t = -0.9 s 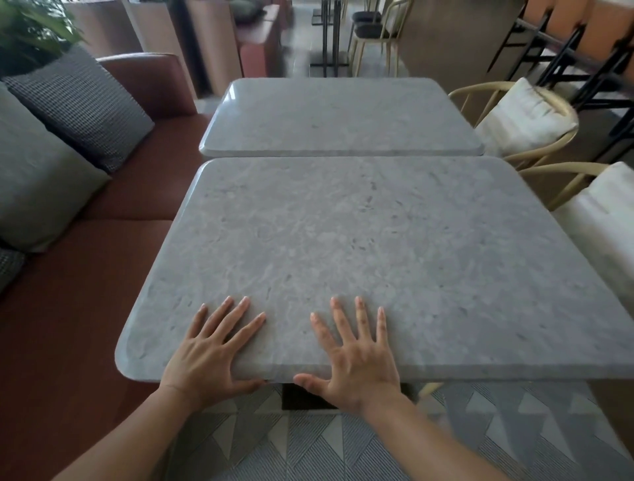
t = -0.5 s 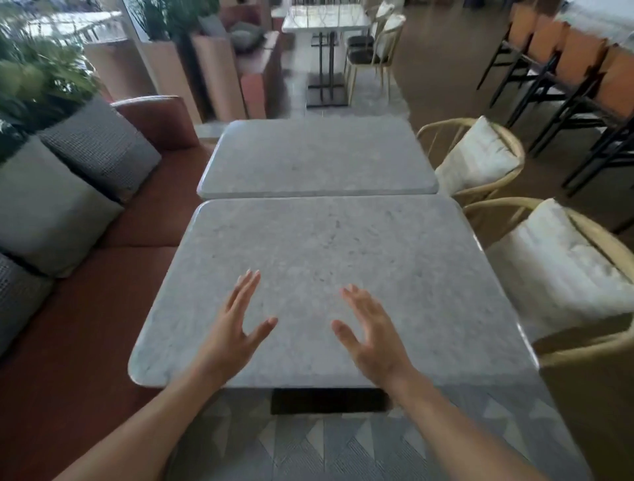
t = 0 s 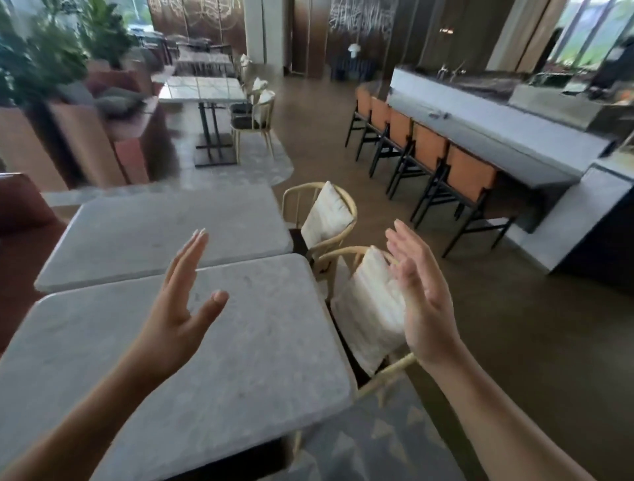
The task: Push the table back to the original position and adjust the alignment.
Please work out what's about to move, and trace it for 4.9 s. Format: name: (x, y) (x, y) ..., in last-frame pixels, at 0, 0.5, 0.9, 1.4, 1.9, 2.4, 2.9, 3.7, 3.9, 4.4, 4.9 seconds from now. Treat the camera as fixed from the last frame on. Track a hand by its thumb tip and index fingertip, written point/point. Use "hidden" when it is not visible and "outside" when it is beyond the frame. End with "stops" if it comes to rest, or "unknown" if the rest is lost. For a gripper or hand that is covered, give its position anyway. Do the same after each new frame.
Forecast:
gray marble table: (173, 357) (173, 357) (173, 357) (173, 357) (173, 357) (173, 357) (173, 357) (192, 365) stops
left hand: (221, 291)/(204, 234) (383, 170)/(359, 143) (454, 169)/(409, 155) (460, 175)/(430, 165) (429, 166)/(407, 161) (375, 181)/(360, 184) (322, 252)/(299, 267) (315, 283)/(288, 290) stops
right hand: (405, 257)/(394, 219) (550, 146)/(519, 132) (559, 142)/(526, 131) (497, 130)/(463, 128) (425, 125)/(392, 130) (346, 164)/(325, 166) (321, 257)/(295, 264) (305, 276)/(282, 277) stops

